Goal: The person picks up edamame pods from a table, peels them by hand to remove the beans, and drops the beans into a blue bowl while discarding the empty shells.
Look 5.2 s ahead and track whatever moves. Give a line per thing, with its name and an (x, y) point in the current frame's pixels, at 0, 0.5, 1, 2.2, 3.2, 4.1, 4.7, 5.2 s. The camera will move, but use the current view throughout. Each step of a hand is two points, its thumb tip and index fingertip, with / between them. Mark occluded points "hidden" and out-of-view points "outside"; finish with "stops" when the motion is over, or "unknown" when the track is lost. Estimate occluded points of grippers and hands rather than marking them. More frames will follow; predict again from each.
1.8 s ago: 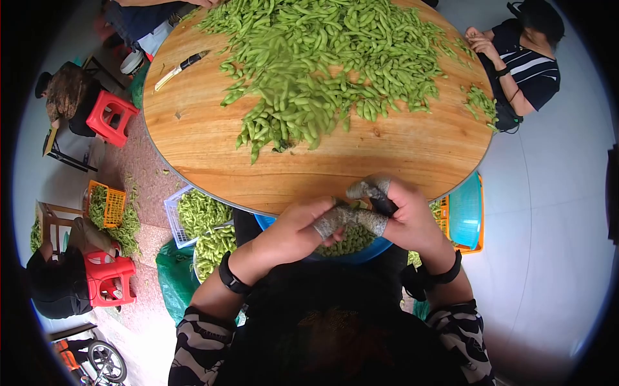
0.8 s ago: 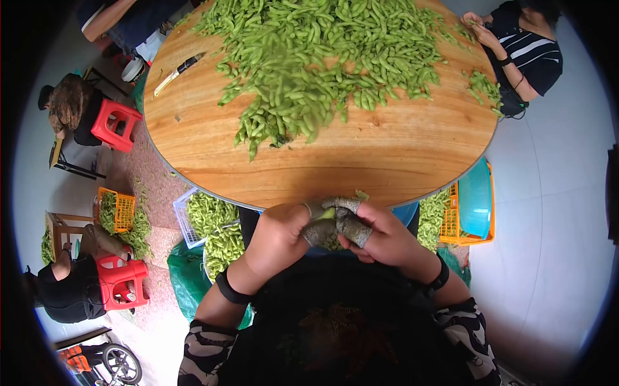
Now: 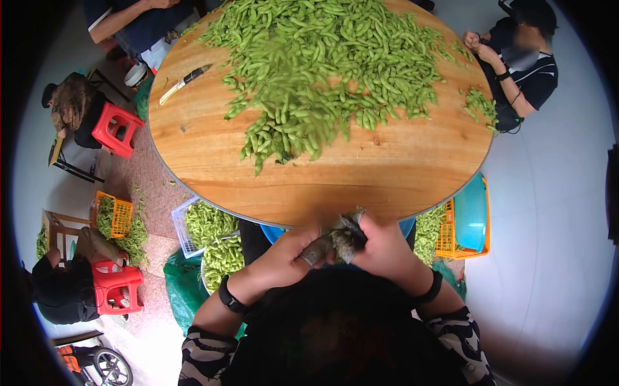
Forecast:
small black-handled knife: (354, 229) (365, 222) (372, 229) (351, 255) (359, 220) (352, 232) (353, 234) (329, 137)
green edamame pod: (339, 230) (340, 225) (343, 219) (332, 255) (334, 222) (332, 237) hidden hidden
left hand: (319, 251)/(329, 251) (334, 233)/(337, 218) (332, 217)/(338, 211) (325, 276)/(334, 261) (327, 246)/(339, 199) (320, 250)/(334, 213) (200, 220)/(192, 207) (246, 202)/(235, 182)
right hand: (340, 243)/(347, 225) (350, 230)/(351, 222) (351, 230)/(360, 216) (337, 271)/(338, 249) (343, 229)/(347, 213) (339, 249)/(343, 234) (355, 241)/(356, 226) (327, 148)/(339, 138)

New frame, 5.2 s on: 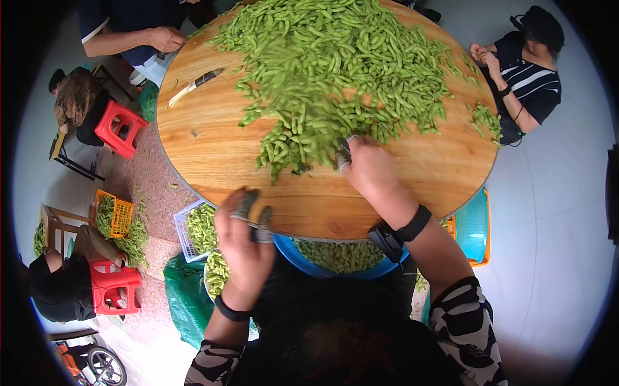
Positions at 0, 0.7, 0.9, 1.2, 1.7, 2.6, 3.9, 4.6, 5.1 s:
small black-handled knife: (345, 150) (369, 217) (371, 225) (366, 243) (372, 239) (380, 226) (336, 189) (353, 214) (358, 231)
green edamame pod: hidden (352, 203) (352, 215) (355, 237) (356, 230) (365, 228) hidden hidden hidden
green edamame pod: hidden (324, 183) (324, 183) (324, 183) (324, 183) (324, 183) (315, 187) (331, 216) (334, 221)
left hand: (265, 213)/(256, 193) (346, 230)/(354, 219) (338, 246)/(350, 231) (343, 260)/(349, 252) (346, 244)/(343, 240) (357, 230)/(359, 238) (205, 244)/(187, 221) (319, 228)/(318, 221) (336, 238)/(341, 232)
right hand: (344, 161)/(355, 152) (365, 232)/(355, 207) (368, 241)/(355, 216) (368, 251)/(354, 243) (367, 249)/(362, 249) (367, 238)/(364, 232) (332, 196)/(334, 180) (343, 227)/(338, 205) (356, 245)/(342, 221)

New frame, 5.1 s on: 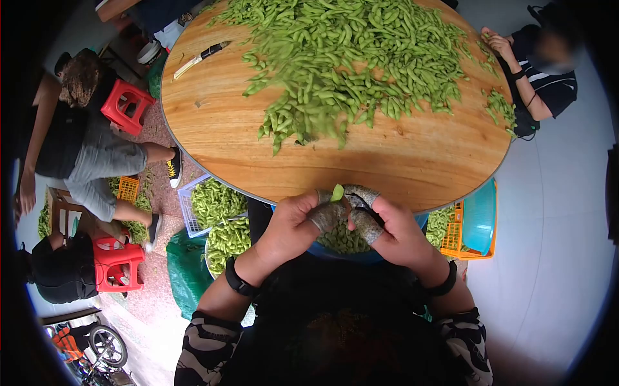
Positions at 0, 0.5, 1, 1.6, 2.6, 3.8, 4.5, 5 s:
small black-handled knife: (362, 207) (359, 223) (360, 220) (362, 232) (353, 125) (365, 206) (366, 211) (370, 211)
green edamame pod: (337, 194) (342, 222) (336, 211) (338, 231) hidden hidden hidden hidden
green edamame pod: hidden hidden hidden hidden hidden (344, 196) (344, 201) (347, 216)
left hand: (338, 212)/(344, 207) (333, 247)/(343, 239) (338, 229)/(335, 228) (321, 246)/(319, 243) (216, 207)/(205, 206) (331, 217)/(339, 206) (329, 208)/(329, 204) (326, 239)/(335, 229)
right hand: (359, 221)/(345, 194) (361, 242)/(338, 219) (360, 231)/(344, 214) (363, 242)/(369, 225) (345, 136)/(355, 124) (359, 220)/(348, 188) (360, 222)/(348, 199) (367, 223)/(368, 203)

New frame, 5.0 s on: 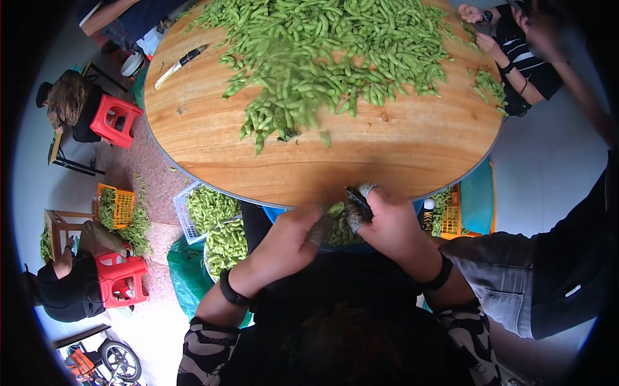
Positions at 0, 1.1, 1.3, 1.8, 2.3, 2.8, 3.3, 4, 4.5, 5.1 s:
small black-handled knife: (359, 203) (343, 142) (317, 117) (377, 179) (354, 197) (343, 207) (349, 209) (356, 219) (354, 219) (316, 121)
green edamame pod: hidden hidden hidden (340, 184) (332, 183) (328, 204) (330, 202) (324, 213) (332, 228) hidden
left hand: (315, 235)/(323, 224) (266, 209)/(269, 201) (201, 217)/(195, 209) (320, 192)/(328, 179) (329, 210)/(330, 198) (326, 231)/(324, 215) (324, 227)/(325, 230) (309, 236)/(311, 238) (326, 254)/(328, 253) (192, 211)/(181, 214)
right hand: (356, 215)/(356, 194) (328, 151)/(337, 142) (318, 130)/(322, 116) (363, 183)/(353, 170) (350, 217)/(338, 198) (344, 216)/(328, 209) (350, 222)/(335, 209) (352, 230)/(352, 210) (341, 240)/(339, 230) (310, 133)/(321, 120)

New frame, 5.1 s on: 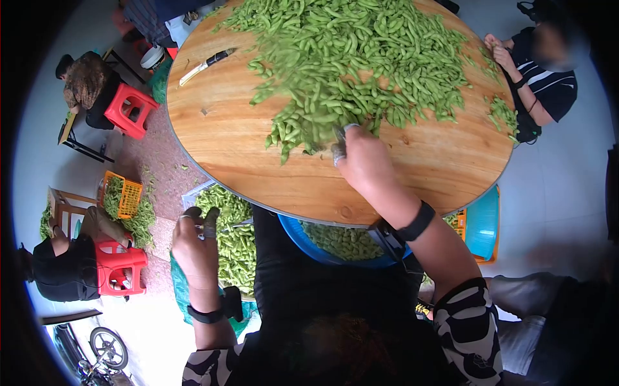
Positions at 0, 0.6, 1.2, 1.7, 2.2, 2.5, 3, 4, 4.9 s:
small black-handled knife: (341, 138) (362, 212) (363, 225) (371, 222) (370, 229) (352, 181) (371, 196) (365, 217) (366, 224)
green edamame pod: hidden (335, 198) (347, 225) (353, 214) (353, 233) (243, 211) hidden hidden hidden
green edamame pod: hidden hidden hidden hidden hidden hidden (338, 185) (350, 217) (349, 231)
left hand: (211, 213)/(200, 215) (332, 220)/(338, 207) (332, 226)/(341, 234) (345, 229)/(344, 222) (337, 247)/(341, 240) (244, 225)/(239, 208) (323, 212)/(326, 187) (343, 237)/(341, 226) (335, 251)/(340, 248)
right hand: (335, 149)/(347, 138) (355, 227)/(348, 197) (365, 233)/(345, 222) (366, 234)/(353, 217) (366, 237)/(372, 223) (352, 192)/(352, 177) (348, 185)/(346, 179) (363, 227)/(343, 215) (359, 235)/(368, 221)

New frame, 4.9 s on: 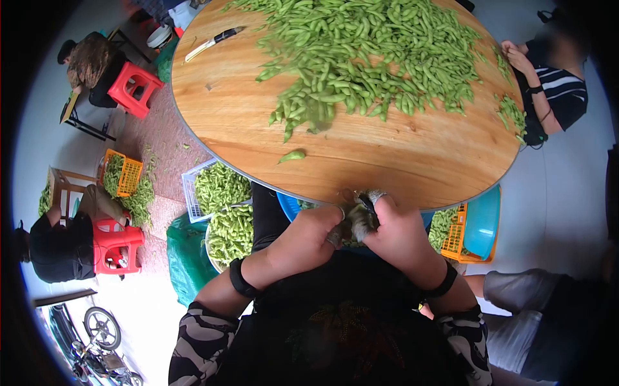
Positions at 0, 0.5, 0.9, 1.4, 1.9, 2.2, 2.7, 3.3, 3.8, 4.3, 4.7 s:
small black-handled knife: (368, 208) (389, 201) (370, 229) (368, 213) (367, 211) (369, 208) (386, 210) (343, 150) (356, 167) (325, 116) (373, 142)
green edamame pod: (292, 155) (292, 155) (296, 154) (350, 202) (353, 208) (355, 206) (359, 202) (309, 183) (329, 152) (200, 174) hidden
left hand: (335, 234)/(340, 231) (210, 191)/(210, 167) (287, 166)/(287, 153) (336, 217)/(342, 203) (340, 214)/(341, 213) (330, 220)/(336, 212) (345, 223)/(349, 219) (308, 203)/(315, 185) (325, 170)/(332, 161) (206, 181)/(205, 170) (242, 173)/(234, 153)
right hand: (360, 219)/(371, 205) (372, 210)/(374, 194) (360, 234)/(360, 213) (364, 226)/(355, 196) (369, 222)/(351, 200) (368, 220)/(356, 211) (378, 228)/(366, 205) (333, 156)/(343, 146) (339, 177)/(340, 166) (325, 132)/(336, 122) (356, 140)/(358, 133)

